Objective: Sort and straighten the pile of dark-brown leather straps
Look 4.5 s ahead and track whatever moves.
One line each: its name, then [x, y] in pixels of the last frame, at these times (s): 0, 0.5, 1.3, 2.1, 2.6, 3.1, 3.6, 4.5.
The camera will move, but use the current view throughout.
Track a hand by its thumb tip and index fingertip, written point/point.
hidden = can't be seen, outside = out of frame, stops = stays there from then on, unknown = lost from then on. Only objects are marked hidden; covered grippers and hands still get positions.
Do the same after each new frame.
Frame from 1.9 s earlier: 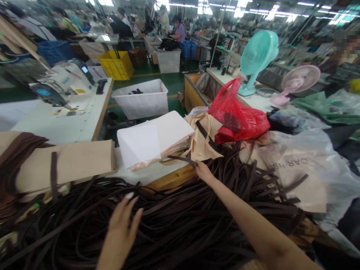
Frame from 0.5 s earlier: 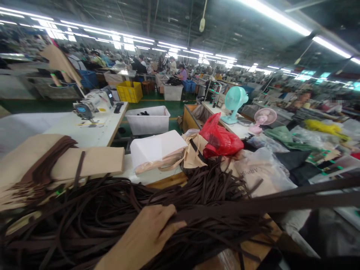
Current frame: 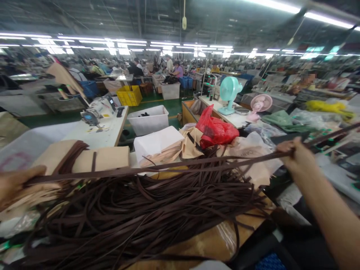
pile of dark-brown leather straps: [146, 210] [153, 209] [164, 209] [165, 218] [174, 213] [169, 218] [155, 220] [153, 219]

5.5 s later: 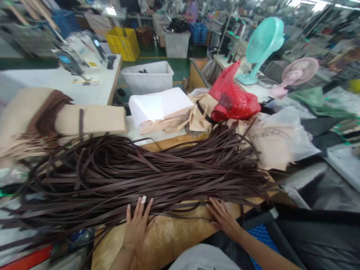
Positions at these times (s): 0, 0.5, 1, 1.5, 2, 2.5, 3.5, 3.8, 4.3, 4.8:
pile of dark-brown leather straps: [146, 178] [181, 161] [131, 169] [142, 170] stops
single dark-brown leather strap: hidden hidden hidden [199, 216] [185, 213] [169, 211] hidden hidden hidden hidden
left hand: [158, 214]/[157, 199] [152, 195]/[156, 183] [134, 198]/[144, 184] [188, 220]/[191, 217] unknown

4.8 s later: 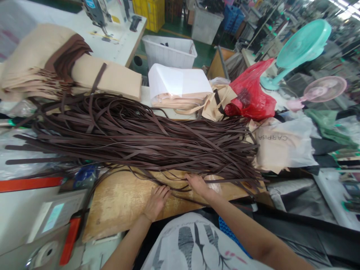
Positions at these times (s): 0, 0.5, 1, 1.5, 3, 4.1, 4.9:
pile of dark-brown leather straps: [145, 139] [145, 139] [145, 139] [148, 141] [149, 141] [149, 143] [155, 145]
right hand: [188, 180]/[186, 180] [182, 184]/[180, 183] [182, 185]/[183, 181] [183, 176]/[181, 176] [186, 171]/[184, 169] [181, 189]/[179, 189] [184, 175]/[183, 175]

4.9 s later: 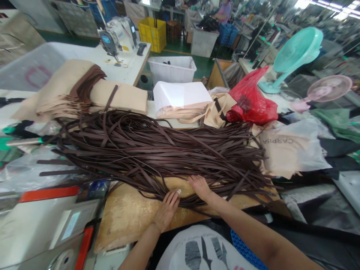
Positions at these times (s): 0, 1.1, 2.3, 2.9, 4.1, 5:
left hand: [173, 205]/[180, 199] [172, 205]/[181, 197] [175, 206]/[182, 197] [176, 206]/[182, 197] [178, 208]/[183, 197] [180, 211]/[180, 197]
right hand: [189, 183]/[189, 182] [188, 176]/[187, 175] [188, 180]/[187, 179] [188, 182]/[185, 181] [189, 176]/[188, 175] [190, 175]/[189, 173]

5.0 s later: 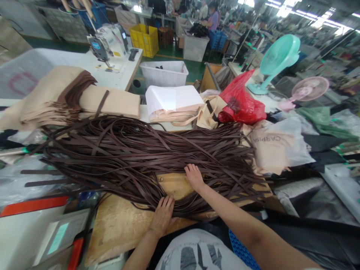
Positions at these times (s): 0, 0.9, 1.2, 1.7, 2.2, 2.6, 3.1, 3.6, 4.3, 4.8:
pile of dark-brown leather straps: [151, 156] [154, 156] [153, 157] [150, 157] [146, 156] [142, 156] [142, 156] [141, 156] [144, 155] [151, 156]
left hand: [176, 215]/[175, 200] [177, 219]/[178, 203] [176, 228]/[177, 203] [177, 222]/[177, 205] [176, 219]/[178, 201] [178, 215]/[177, 196] [177, 217]/[176, 197] [172, 214]/[174, 199] [169, 213]/[172, 200] [166, 214]/[174, 194]
right hand: [185, 177]/[184, 175] [183, 169]/[182, 165] [186, 175]/[184, 175] [183, 200]/[180, 199] [185, 184]/[186, 172] [182, 204]/[176, 198] [181, 233]/[173, 228] [212, 206]/[202, 204] [208, 215]/[206, 200] [192, 173]/[191, 170]

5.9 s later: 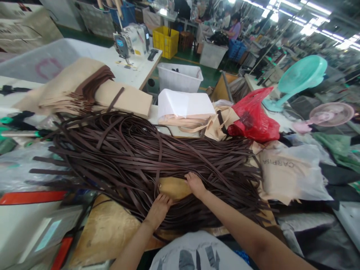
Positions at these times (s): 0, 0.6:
left hand: [170, 203]/[172, 205] [168, 198]/[175, 194]
right hand: [186, 184]/[185, 182] [179, 201]/[178, 198]

